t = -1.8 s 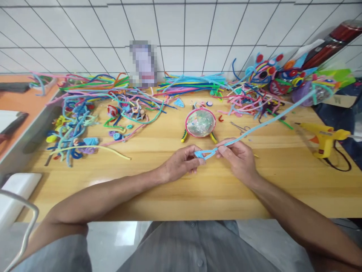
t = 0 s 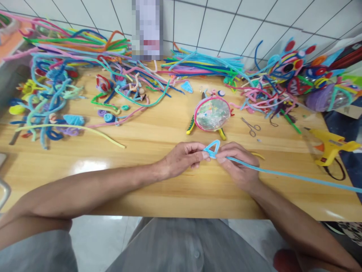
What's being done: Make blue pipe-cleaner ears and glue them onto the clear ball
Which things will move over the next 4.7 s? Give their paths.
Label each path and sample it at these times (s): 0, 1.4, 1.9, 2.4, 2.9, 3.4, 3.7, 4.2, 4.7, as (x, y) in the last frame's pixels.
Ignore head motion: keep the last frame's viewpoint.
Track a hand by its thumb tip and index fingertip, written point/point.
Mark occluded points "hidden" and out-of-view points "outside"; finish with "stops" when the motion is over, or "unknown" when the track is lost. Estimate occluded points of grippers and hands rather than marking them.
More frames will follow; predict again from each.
light blue pipe cleaner with triangle end: (212, 152) (206, 147) (209, 148) (207, 147) (205, 141) stops
yellow hot glue gun: (333, 144) (333, 144) (333, 144) (330, 136) (268, 135) (251, 150) (248, 150) stops
left hand: (212, 156)/(209, 160) (211, 152)/(207, 153) (215, 157)/(210, 154) (210, 155)/(208, 154) (205, 147)/(206, 146) stops
right hand: (217, 157)/(216, 158) (216, 153)/(206, 150) unknown

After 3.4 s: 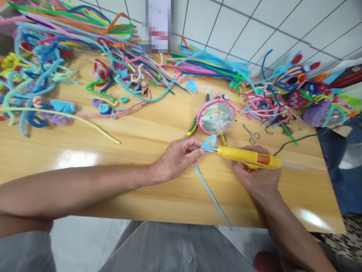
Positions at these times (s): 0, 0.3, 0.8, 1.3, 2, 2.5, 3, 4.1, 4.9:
yellow hot glue gun: (251, 158) (246, 157) (246, 158) (246, 158) (246, 158) (246, 158) (246, 158) (246, 159) (297, 169)
right hand: (233, 158)/(238, 151) (234, 160)/(236, 151) (236, 161)/(237, 152) (236, 161)/(236, 154) (237, 161)/(238, 157) (238, 161)/(237, 158) (238, 160)/(239, 159) (239, 162)/(239, 161) (249, 158)/(265, 151)

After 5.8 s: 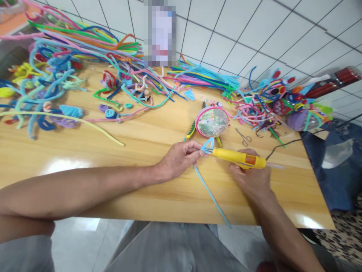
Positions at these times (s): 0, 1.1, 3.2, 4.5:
yellow hot glue gun: (240, 158) (243, 160) (300, 159) (300, 159)
left hand: (206, 154)/(206, 155) (205, 154)/(206, 156) (211, 158)/(205, 159) (207, 147)/(203, 147)
right hand: (235, 162)/(235, 155) (236, 164)/(236, 161) (302, 169)/(310, 169) (216, 156)/(209, 157)

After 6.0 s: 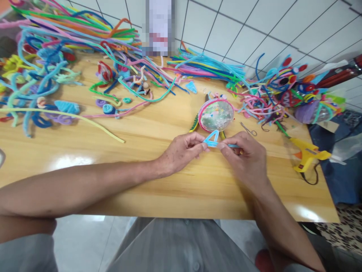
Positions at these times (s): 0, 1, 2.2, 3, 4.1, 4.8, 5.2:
left hand: (210, 146)/(208, 148) (210, 149)/(209, 150) (215, 154)/(210, 148) (217, 149)/(207, 148) (215, 150)/(206, 150) (212, 150)/(206, 150) (215, 152)/(207, 153)
right hand: (219, 144)/(219, 147) (219, 146)/(219, 150) (218, 147)/(220, 151) (215, 148)/(217, 154) (214, 150)/(218, 157) (219, 151)/(218, 147) (217, 151)/(211, 152)

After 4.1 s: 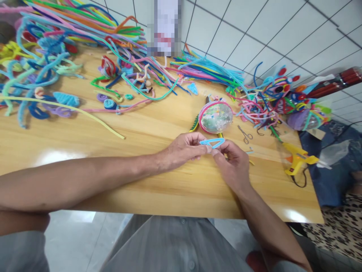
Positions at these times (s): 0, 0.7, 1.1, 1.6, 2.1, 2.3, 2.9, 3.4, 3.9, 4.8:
light blue pipe cleaner with triangle end: (212, 143) (211, 143) (212, 145) (214, 145) (213, 144) (211, 146) (216, 142) (214, 146) (215, 149) (211, 150)
left hand: (215, 150)/(205, 150) (212, 149)/(206, 150) (215, 152)/(207, 152) (216, 143)/(207, 151) (205, 154)/(206, 151) (203, 150)/(203, 152) (221, 146)/(210, 148) (223, 155)/(210, 151) (220, 157)/(211, 156) (211, 153)/(207, 155)
right hand: (213, 150)/(216, 157) (218, 151)/(218, 147) (215, 151)/(210, 152) (218, 152)/(213, 153) (215, 149)/(212, 155) (212, 147)/(212, 155) (227, 149)/(229, 143) (221, 148)/(219, 150) (217, 149)/(214, 147) (215, 148)/(215, 147)

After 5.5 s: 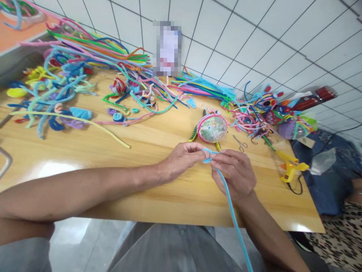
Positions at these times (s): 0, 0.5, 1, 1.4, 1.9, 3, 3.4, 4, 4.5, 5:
light blue pipe cleaner with triangle end: (209, 156) (211, 158) (207, 157) (207, 157) (207, 157) (205, 164) (207, 161) (217, 155) (210, 157) (211, 160)
left hand: (213, 155)/(208, 157) (216, 154)/(211, 158) (209, 151)/(202, 158) (206, 150)/(201, 158) (205, 150)/(201, 158) (206, 156)/(200, 162) (207, 153)/(203, 161) (209, 157)/(208, 157) (210, 163)/(204, 162) (210, 165)/(202, 167)
right hand: (213, 165)/(207, 164) (215, 164)/(211, 165) (213, 163)/(208, 162) (212, 160)/(208, 157) (213, 159)/(210, 157) (211, 163)/(206, 163) (213, 161)/(207, 162) (218, 155)/(221, 158) (211, 158)/(212, 160) (213, 157)/(212, 155)

